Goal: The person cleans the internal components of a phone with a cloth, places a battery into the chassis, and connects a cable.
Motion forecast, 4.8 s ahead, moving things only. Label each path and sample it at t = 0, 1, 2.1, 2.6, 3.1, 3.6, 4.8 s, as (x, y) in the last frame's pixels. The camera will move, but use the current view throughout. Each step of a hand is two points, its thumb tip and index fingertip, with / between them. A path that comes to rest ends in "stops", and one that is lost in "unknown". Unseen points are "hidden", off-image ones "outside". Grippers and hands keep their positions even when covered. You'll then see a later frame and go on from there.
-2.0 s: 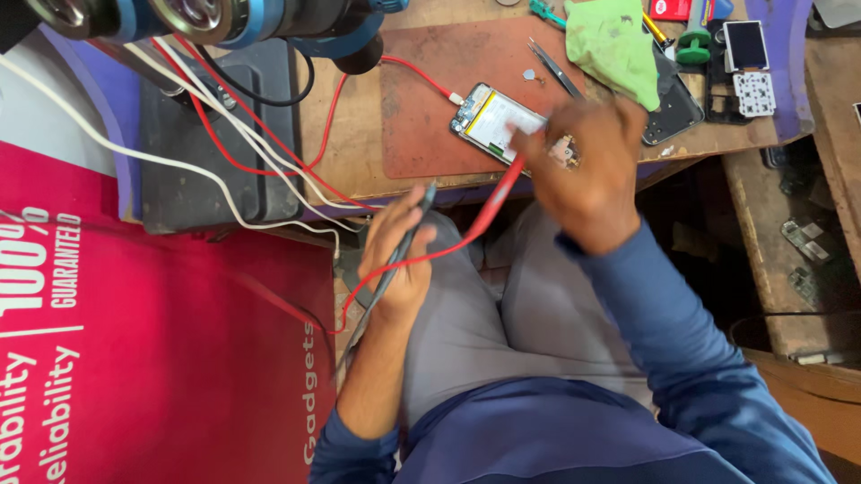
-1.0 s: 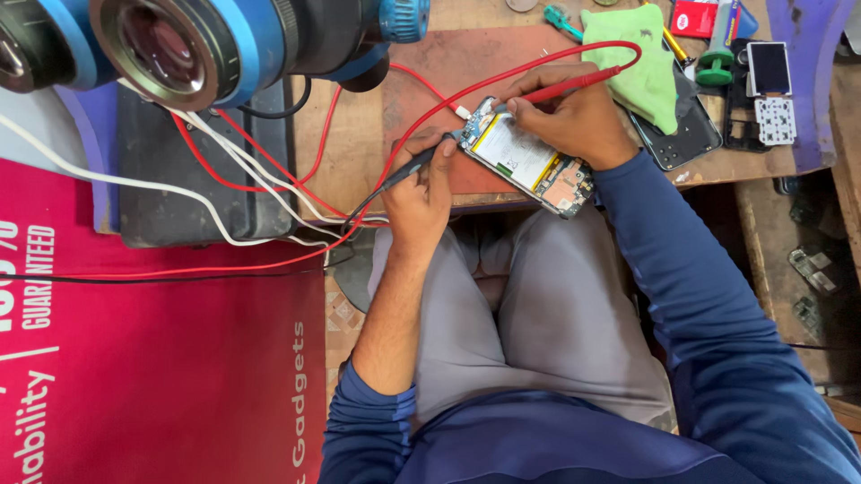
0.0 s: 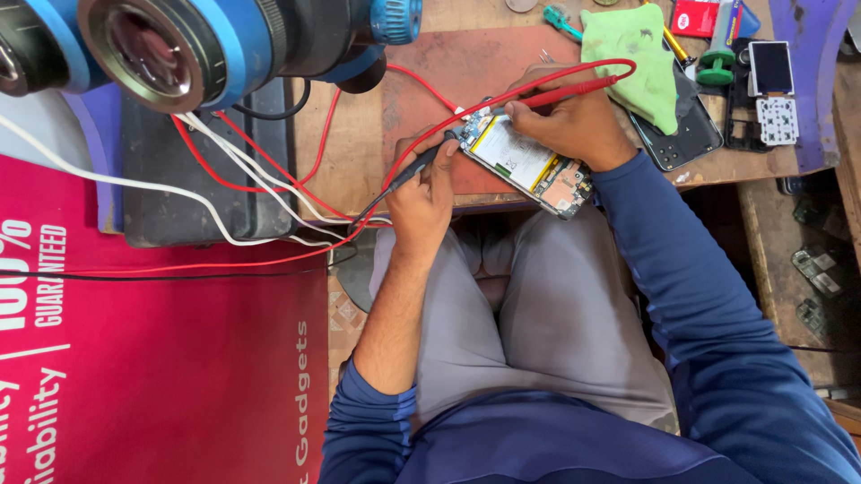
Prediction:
red multimeter probe: (554, 95) (557, 93) (541, 118) stops
black multimeter probe: (417, 164) (417, 165) (387, 194) stops
left hand: (451, 145)/(441, 139) (453, 143)/(443, 138) (422, 169)/(411, 165) stops
right hand: (507, 110)/(510, 101) (510, 108)/(514, 100) (490, 130)/(495, 120) stops

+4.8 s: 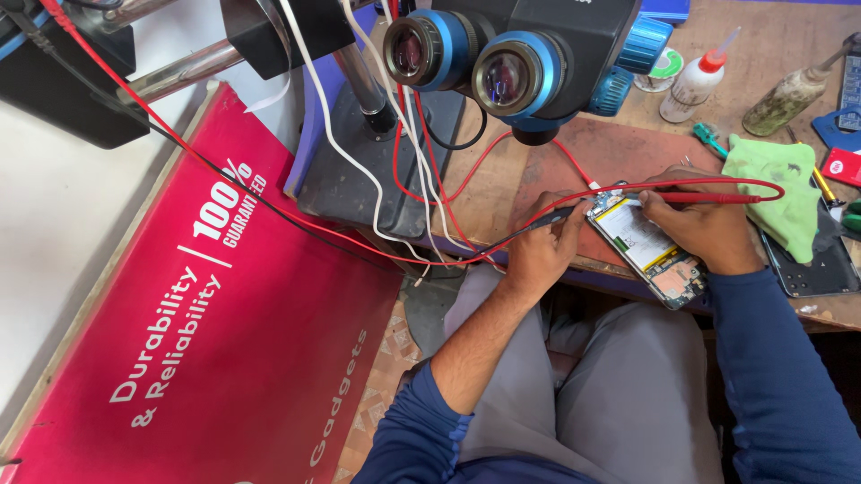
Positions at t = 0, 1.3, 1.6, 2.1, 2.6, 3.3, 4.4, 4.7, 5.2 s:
red multimeter probe: (693, 198) (734, 191) (736, 192) (744, 193) (722, 198) (720, 201) (719, 195) (727, 189) (624, 272)
black multimeter probe: (549, 219) (584, 212) (583, 212) (593, 212) (571, 218) (571, 219) (571, 215) (564, 212) (455, 310)
left hand: (584, 208)/(574, 202) (621, 201)/(611, 198) (622, 201)/(612, 199) (633, 203)/(621, 200) (612, 205)/(604, 200) (612, 209)/(607, 200) (610, 205)/(602, 199) (581, 205)/(575, 200) (470, 310)/(474, 307)
right hand: (643, 197)/(651, 194) (678, 189)/(676, 179) (679, 189)/(677, 179) (691, 190)/(692, 180) (667, 198)/(671, 191) (669, 201)/(668, 192) (670, 190)/(668, 184) (685, 173)/(693, 154) (637, 279)/(652, 263)

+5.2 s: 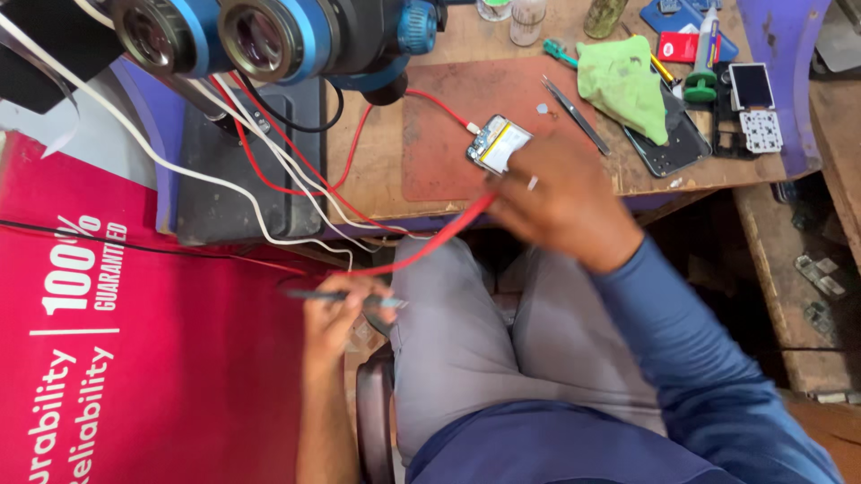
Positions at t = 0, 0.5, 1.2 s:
left hand: (358, 292)/(365, 287) (296, 376)/(284, 385) (366, 354)/(358, 351)
right hand: (494, 208)/(500, 188) (441, 350)/(423, 316) (546, 333)/(542, 305)

